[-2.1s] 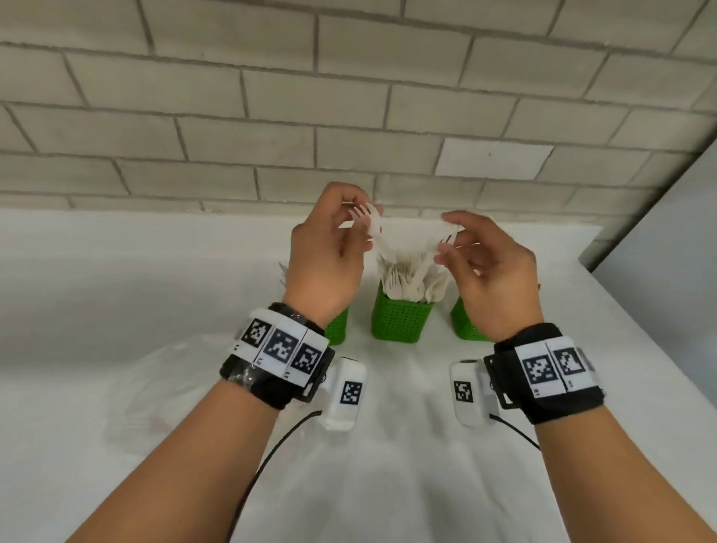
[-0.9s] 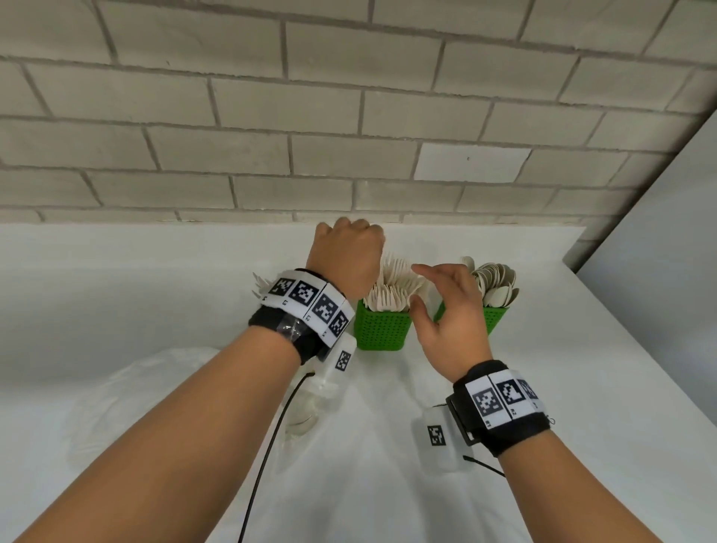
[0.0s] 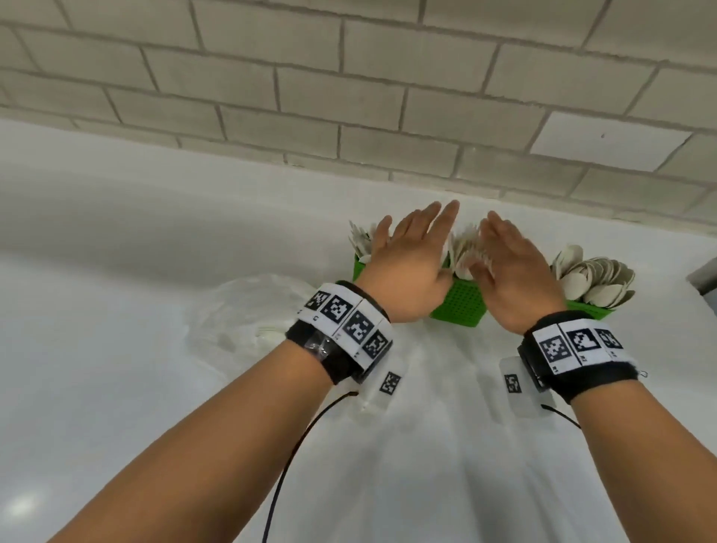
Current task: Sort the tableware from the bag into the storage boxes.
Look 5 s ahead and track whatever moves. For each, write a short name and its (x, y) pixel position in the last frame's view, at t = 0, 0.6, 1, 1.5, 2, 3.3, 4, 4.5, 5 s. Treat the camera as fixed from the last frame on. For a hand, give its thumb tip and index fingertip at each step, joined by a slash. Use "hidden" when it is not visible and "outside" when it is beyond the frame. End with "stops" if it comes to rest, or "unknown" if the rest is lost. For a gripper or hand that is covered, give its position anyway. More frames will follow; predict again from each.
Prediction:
clear plastic bag: (252, 322) (261, 343) (271, 333) (281, 343) (300, 342) (307, 327) (303, 317) (291, 324) (290, 323)
bunch of white plastic cutlery: hidden (277, 353) (293, 339) (330, 283) (340, 225) (320, 329) (395, 216) (295, 345) (377, 254)
left hand: (446, 269)/(451, 203) (228, 363)/(201, 326) (265, 310)/(264, 305) (295, 355)/(283, 336) (276, 338)/(276, 323) (274, 345)/(282, 314) (258, 314)/(262, 299) (275, 366)/(253, 333) (243, 352)/(226, 304)
right hand: (476, 258)/(486, 221) (278, 404)/(298, 349) (270, 384)/(288, 352) (301, 291)/(308, 276) (284, 254)/(314, 265) (309, 368)/(328, 355) (347, 203)/(357, 223) (296, 379)/(312, 357) (354, 241)/(352, 255)

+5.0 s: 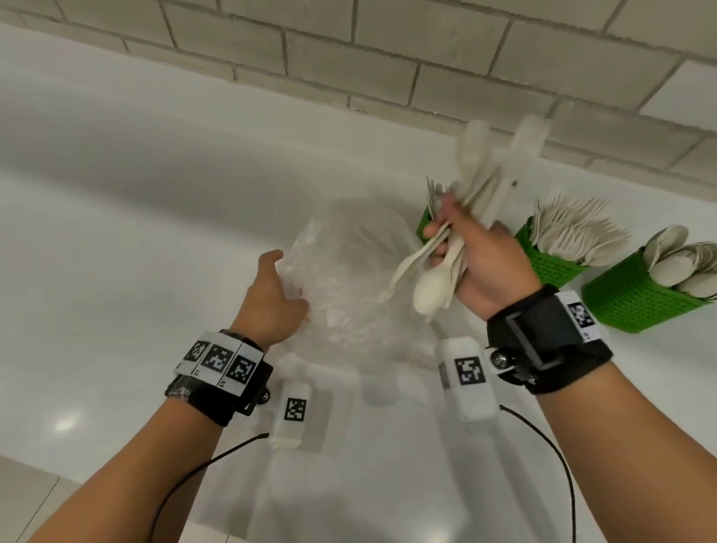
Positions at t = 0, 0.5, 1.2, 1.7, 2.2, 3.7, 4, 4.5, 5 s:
bunch of white plastic cutlery: (473, 213) (460, 291) (462, 334) (591, 317) (605, 322) (499, 311) (510, 317) (524, 317) (534, 320)
white plastic spoon: hidden (358, 318) (422, 406) (492, 304) (594, 304) hidden hidden hidden hidden
white plastic spoon: hidden hidden hidden hidden hidden (523, 308) (560, 313) (657, 308) outside
left hand: (302, 304)/(285, 253) (297, 274)/(262, 222) (384, 376)/(427, 361) (509, 351)/(494, 333) (628, 391)/(589, 313) (533, 307)/(542, 310) (549, 315)/(557, 309) (561, 316)/(564, 322) (570, 314)/(572, 316)
right hand: (447, 196)/(444, 211) (425, 331)/(459, 330) (462, 358)/(475, 355) (551, 306)/(565, 324) (559, 332)/(567, 315) (557, 305)/(563, 310) (566, 296)/(561, 297) (688, 284)/(700, 278) outside

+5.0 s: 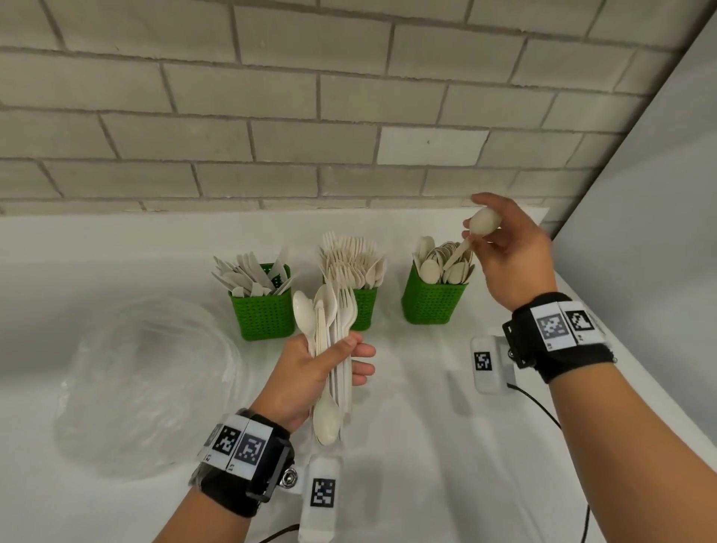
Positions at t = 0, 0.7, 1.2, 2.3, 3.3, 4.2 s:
bunch of white plastic cutlery: (329, 353) (348, 331) (332, 331) (291, 327) (299, 326) (312, 322)
white plastic fork: hidden hidden (370, 312) (381, 219) (373, 241) hidden
left hand: (351, 337)/(359, 337) (369, 318)/(379, 317) (351, 315)/(358, 309) (315, 309)/(322, 308) (325, 308)/(331, 307) (338, 305)/(348, 304)
right hand: (476, 237)/(473, 199) (396, 253)/(397, 253) (375, 296)/(382, 304) (392, 198)/(384, 180) (382, 226)/(368, 200) (332, 246)/(338, 260)

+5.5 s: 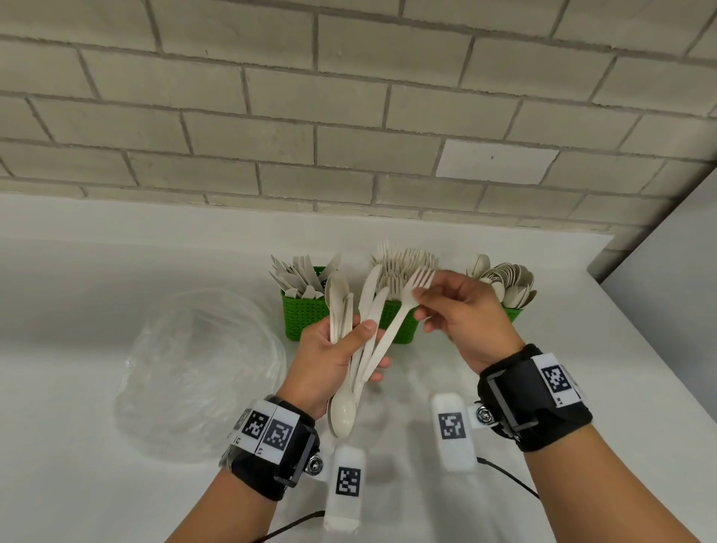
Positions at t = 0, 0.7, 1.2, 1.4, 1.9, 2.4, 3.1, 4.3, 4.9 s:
bunch of white plastic cutlery: (350, 341) (322, 341) (324, 341) (326, 340) (326, 343) (325, 343) (369, 264) (344, 320) (261, 331)
white plastic fork: (397, 321) (409, 232) (413, 232) (409, 228) (412, 236) (416, 233) (435, 283) hidden hidden
white plastic knife: (371, 336) (342, 332) (344, 331) (346, 331) (345, 331) (345, 332) (384, 257) (401, 299) (348, 236)
left hand: (372, 324)/(375, 324) (342, 315)/(348, 315) (344, 314)/(350, 315) (345, 314)/(351, 313) (344, 315)/(351, 315) (344, 316)/(352, 316) (387, 250)/(384, 254) (372, 295)/(384, 299) (278, 293)/(295, 295)
right hand: (415, 293)/(413, 287) (421, 214)/(415, 170) (424, 219)/(412, 193) (425, 210)/(410, 190) (435, 213)/(416, 217) (446, 201)/(432, 200) (448, 280)/(442, 277) (413, 243)/(414, 231) (368, 198)/(375, 198)

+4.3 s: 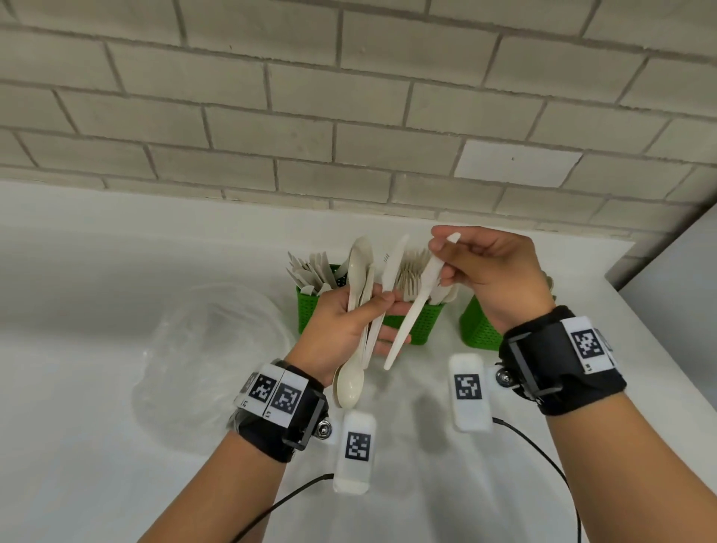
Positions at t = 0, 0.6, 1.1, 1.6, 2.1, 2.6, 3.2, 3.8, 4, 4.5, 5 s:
bunch of white plastic cutlery: (361, 319) (278, 327) (290, 317) (320, 309) (321, 311) (311, 313) (311, 315) (280, 322) (295, 318) (320, 317) (363, 289)
white plastic knife: (420, 300) (369, 235) (342, 269) hidden hidden hidden hidden hidden hidden hidden hidden
white plastic knife: hidden hidden hidden (337, 306) (366, 312) (422, 310) (370, 290) (331, 265) hidden hidden hidden
small bunch of white plastic spoons: hidden hidden hidden hidden hidden hidden hidden hidden hidden (433, 234) (402, 272)
left hand: (390, 295)/(402, 300) (296, 290)/(312, 292) (305, 275)/(321, 283) (335, 280)/(352, 273) (345, 285)/(358, 282) (330, 281)/(350, 277) (327, 284)/(346, 275) (301, 288)/(323, 287) (317, 288)/(339, 288) (347, 275)/(363, 302) (405, 307)/(385, 284)
right hand: (434, 243)/(435, 231) (390, 197)/(398, 197) (338, 256)/(333, 260) (363, 341)/(347, 346) (405, 335)/(392, 332) (423, 321)/(418, 307) (365, 293)/(359, 301) (346, 236)/(352, 218) (345, 255)/(334, 256) (452, 209)/(445, 209) (390, 264)/(385, 277)

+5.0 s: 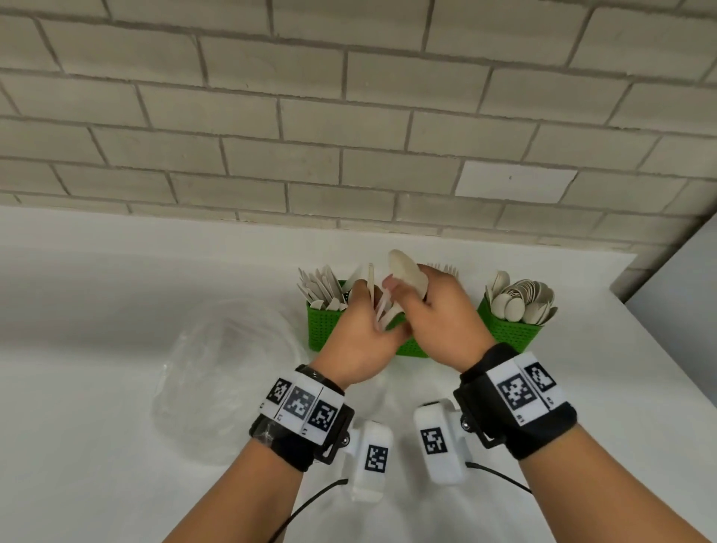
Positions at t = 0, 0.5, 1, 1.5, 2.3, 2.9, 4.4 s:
small bunch of white plastic spoons: (406, 286) (483, 261) (436, 303) (459, 296) (462, 284) (443, 287) (555, 269)
white plastic knife: hidden (331, 297) (333, 310) (353, 326) (359, 301) (380, 307) (365, 312)
white plastic spoon: hidden (350, 301) (359, 289) (385, 316) (386, 290) (409, 288) hidden
left hand: (409, 318)/(391, 297) (315, 250)/(324, 272) (327, 260)/(356, 264) (381, 324)/(394, 346) (379, 294)/(395, 313) (399, 290)/(420, 312) (365, 263)/(402, 293)
right hand: (395, 278)/(390, 291) (447, 235)/(452, 256) (396, 308)/(404, 316) (426, 300)/(424, 277) (437, 267)/(439, 284) (417, 274)/(423, 295) (525, 257)/(568, 217)

